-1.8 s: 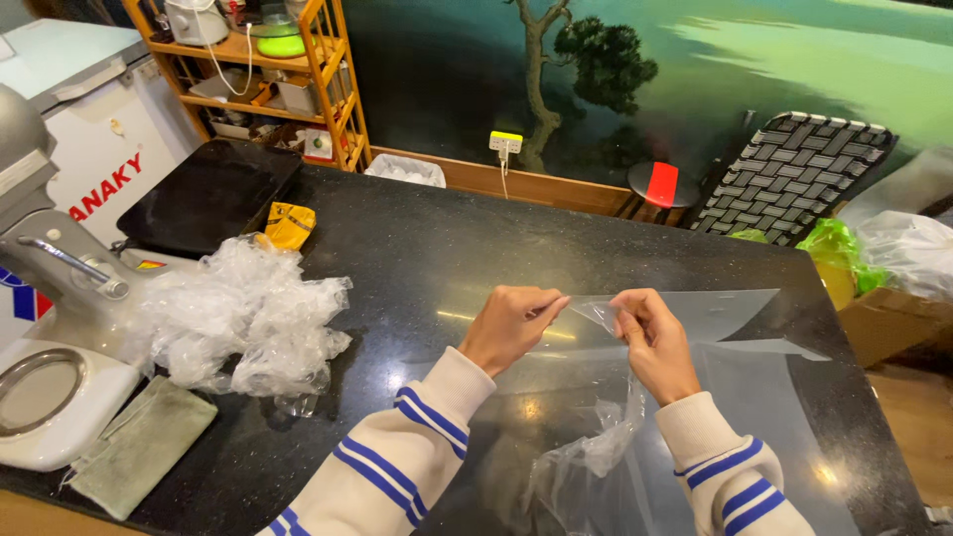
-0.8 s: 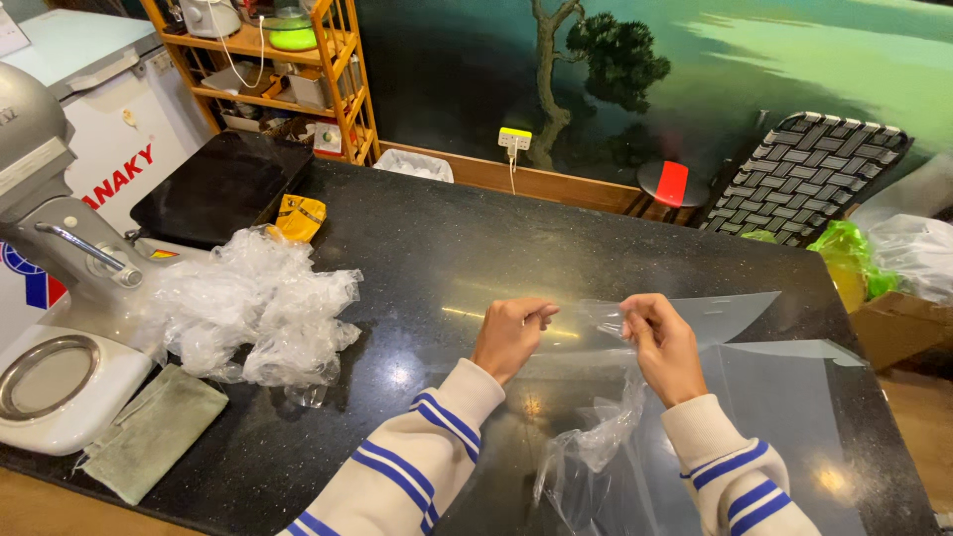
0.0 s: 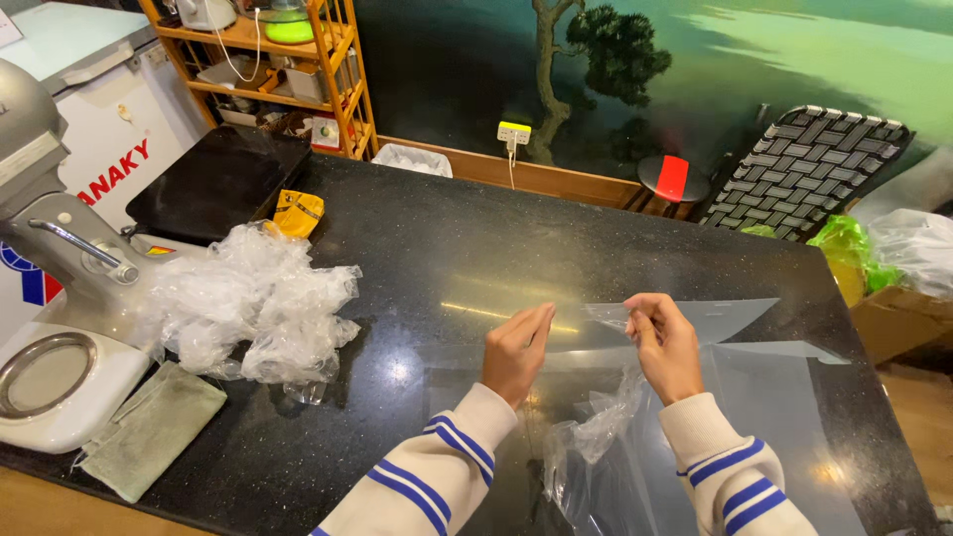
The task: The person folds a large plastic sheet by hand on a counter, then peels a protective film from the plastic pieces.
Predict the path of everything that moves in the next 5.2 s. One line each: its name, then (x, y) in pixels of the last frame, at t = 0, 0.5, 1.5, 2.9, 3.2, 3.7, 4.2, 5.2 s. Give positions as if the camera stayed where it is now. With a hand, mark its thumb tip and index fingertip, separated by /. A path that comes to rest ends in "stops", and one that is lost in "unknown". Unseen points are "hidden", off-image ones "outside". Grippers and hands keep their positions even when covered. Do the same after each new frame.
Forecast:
large clear plastic sheet: (663, 420) (660, 424) (657, 426) (641, 436) (644, 440) (634, 451) (690, 423) (643, 393)
thin protective film: (599, 432) (597, 433) (593, 435) (611, 443) (606, 451) (636, 436) (634, 461) (670, 446)
left hand: (552, 319)/(558, 308) (554, 325)/(555, 309) (545, 325)/(551, 309) (608, 404)/(602, 401) (640, 417)/(628, 407) (645, 449)/(671, 432) (568, 398)/(578, 361) (558, 305)/(572, 312)
right hand: (639, 319)/(628, 311) (636, 320)/(625, 312) (631, 322)/(620, 314) (637, 337)/(644, 336) (658, 371)/(661, 364) (662, 421)/(656, 433) (618, 419)/(645, 396) (641, 351)/(662, 353)

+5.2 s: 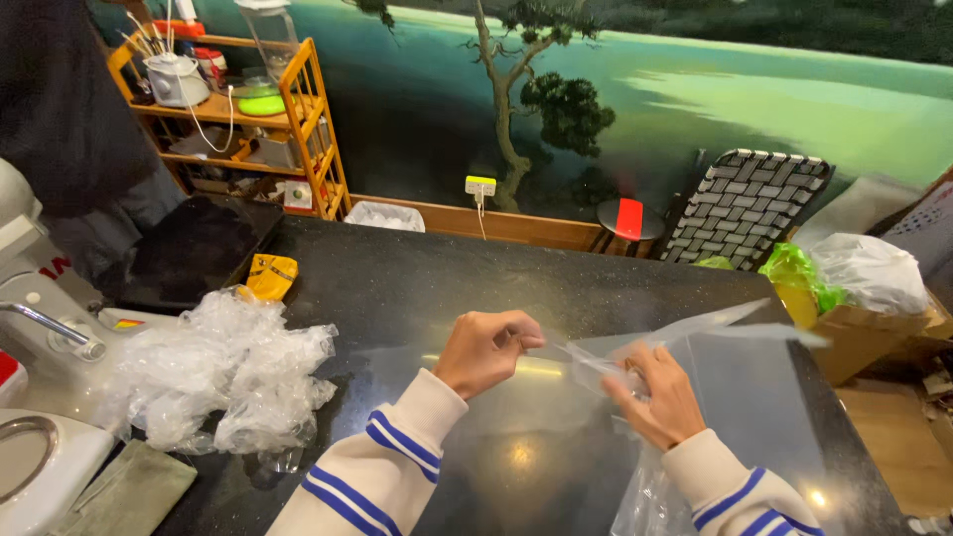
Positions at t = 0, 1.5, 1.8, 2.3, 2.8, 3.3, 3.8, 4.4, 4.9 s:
large clear plastic sheet: (610, 424) (620, 374) (607, 384) (605, 390) (582, 385) (560, 385) (538, 379) (547, 442) (588, 440)
thin protective film: (643, 476) (595, 409) (587, 401) (583, 429) (576, 394) (597, 440) (636, 427) (585, 511) (647, 492)
left hand: (523, 346)/(536, 352) (553, 290)/(567, 295) (555, 289)/(566, 293) (558, 294)/(571, 290) (527, 275)/(537, 271) (464, 274)/(470, 276) (393, 280)/(397, 281) (418, 300)/(421, 303) (449, 340)/(439, 329)
right hand: (607, 384)/(627, 385) (589, 293)/(584, 299) (598, 290)/(597, 298) (587, 286)/(590, 290) (665, 297)/(657, 299) (636, 352)/(641, 351) (723, 375)/(709, 368) (631, 474)/(628, 472) (692, 430)/(690, 426)

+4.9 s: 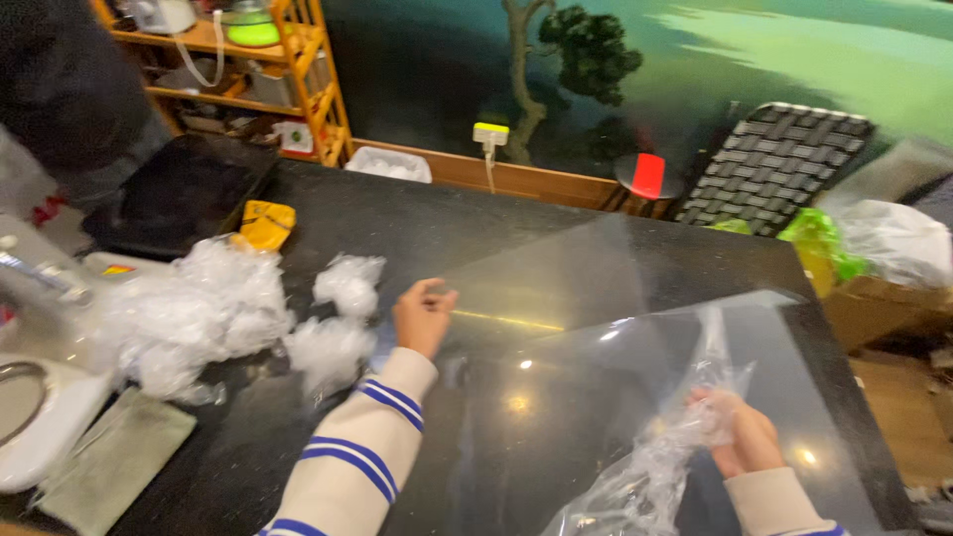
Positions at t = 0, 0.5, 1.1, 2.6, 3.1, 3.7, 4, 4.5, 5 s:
large clear plastic sheet: (596, 409) (592, 426) (570, 444) (594, 430) (608, 436) (626, 440) (620, 421) (589, 410) (563, 383)
thin protective film: (655, 469) (644, 484) (629, 450) (629, 450) (629, 450) (629, 450) (629, 450) (625, 429) (626, 429)
left hand: (455, 300)/(444, 287) (375, 379)/(382, 362) outside outside outside outside (536, 506)/(543, 514) outside (445, 466)/(448, 462)
right hand: (705, 404)/(703, 400) (712, 393)/(717, 395) outside outside outside outside outside outside outside

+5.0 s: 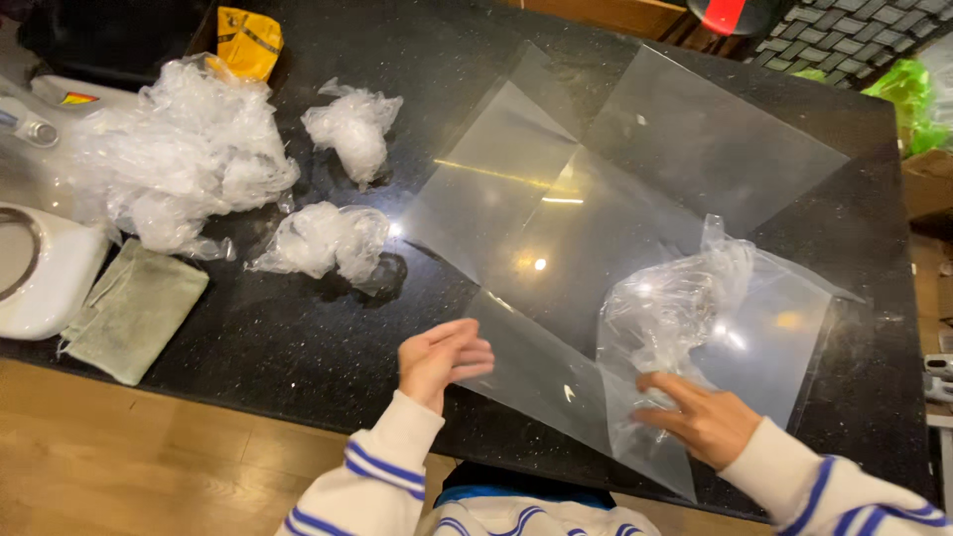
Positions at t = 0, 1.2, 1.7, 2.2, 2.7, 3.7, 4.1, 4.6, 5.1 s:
large clear plastic sheet: (610, 261) (705, 271) (694, 260) (662, 240) (642, 248) (655, 252) (691, 254) (711, 264) (674, 247)
thin protective film: (670, 310) (771, 333) (766, 323) (712, 279) (732, 312) (729, 313) (761, 323) (771, 341) (742, 352)
left hand: (476, 338)/(477, 331) (577, 312)/(581, 302) (575, 305)/(579, 297) (513, 275)/(508, 271) (459, 318)/(460, 292) (590, 359)/(597, 385) (596, 335)/(603, 351) (632, 351)/(587, 350) (540, 332)/(531, 342)
right hand: (666, 422)/(636, 420) (647, 395)/(649, 404) (624, 414)/(642, 418) (698, 359)/(678, 315) (788, 337)/(782, 344) (635, 383)/(626, 386) (638, 392)/(656, 366) (604, 409)/(619, 372) (657, 399)/(674, 383)

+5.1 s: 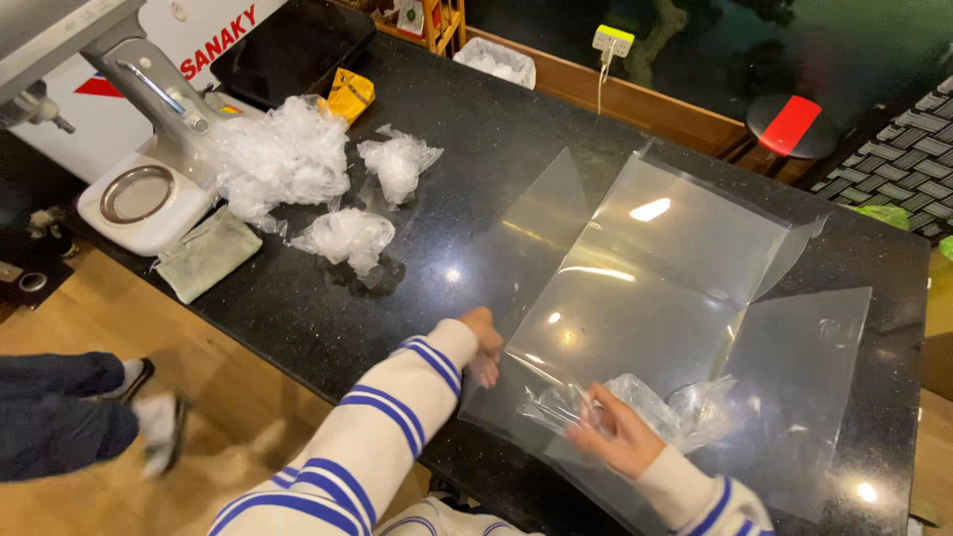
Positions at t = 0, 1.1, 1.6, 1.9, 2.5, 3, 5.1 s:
large clear plastic sheet: (640, 320) (613, 290) (616, 273) (613, 277) (606, 289) (603, 289) (609, 302)
thin protective film: (648, 414) (655, 368) (714, 363) (672, 371) (691, 381) (908, 339) hidden
left hand: (500, 364)/(492, 372) (446, 309)/(452, 308) (463, 292)/(466, 289) (577, 413)/(541, 409) (567, 481)/(569, 477) (570, 503)/(540, 483) (394, 228)/(385, 192)
right hand: (566, 440)/(588, 432) (699, 398)/(691, 411) (783, 354)/(781, 363) (657, 425)/(700, 376) (729, 412)/(708, 408) outside (746, 470)/(735, 466)

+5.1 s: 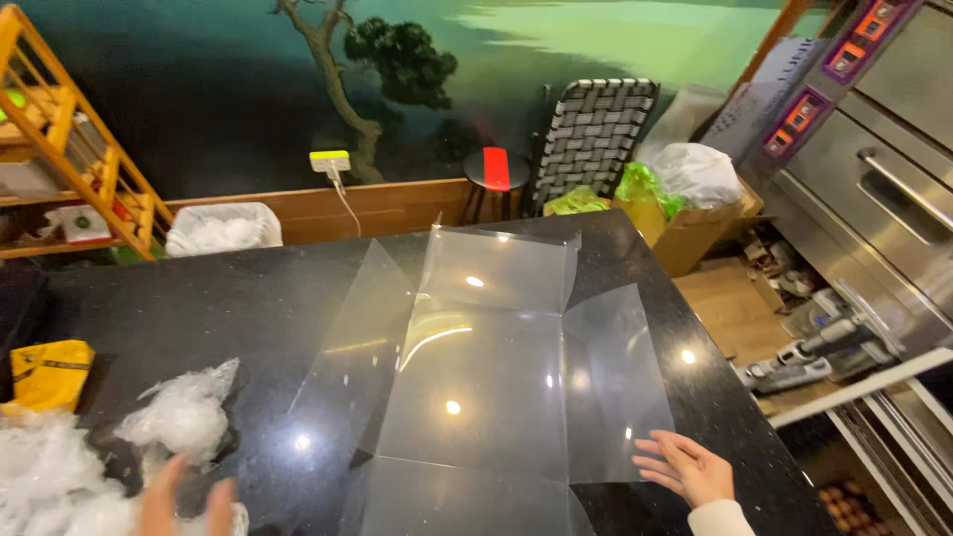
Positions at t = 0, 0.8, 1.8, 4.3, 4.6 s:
large clear plastic sheet: (484, 387) (502, 414) (517, 454) (468, 378) (514, 438)
left hand: (226, 492)/(186, 462) (572, 531)/(557, 487) outside unknown
right hand: (660, 442)/(650, 443) (558, 324)/(548, 295) outside/(475, 526) (518, 407)/(502, 393) (506, 467)/(491, 458)

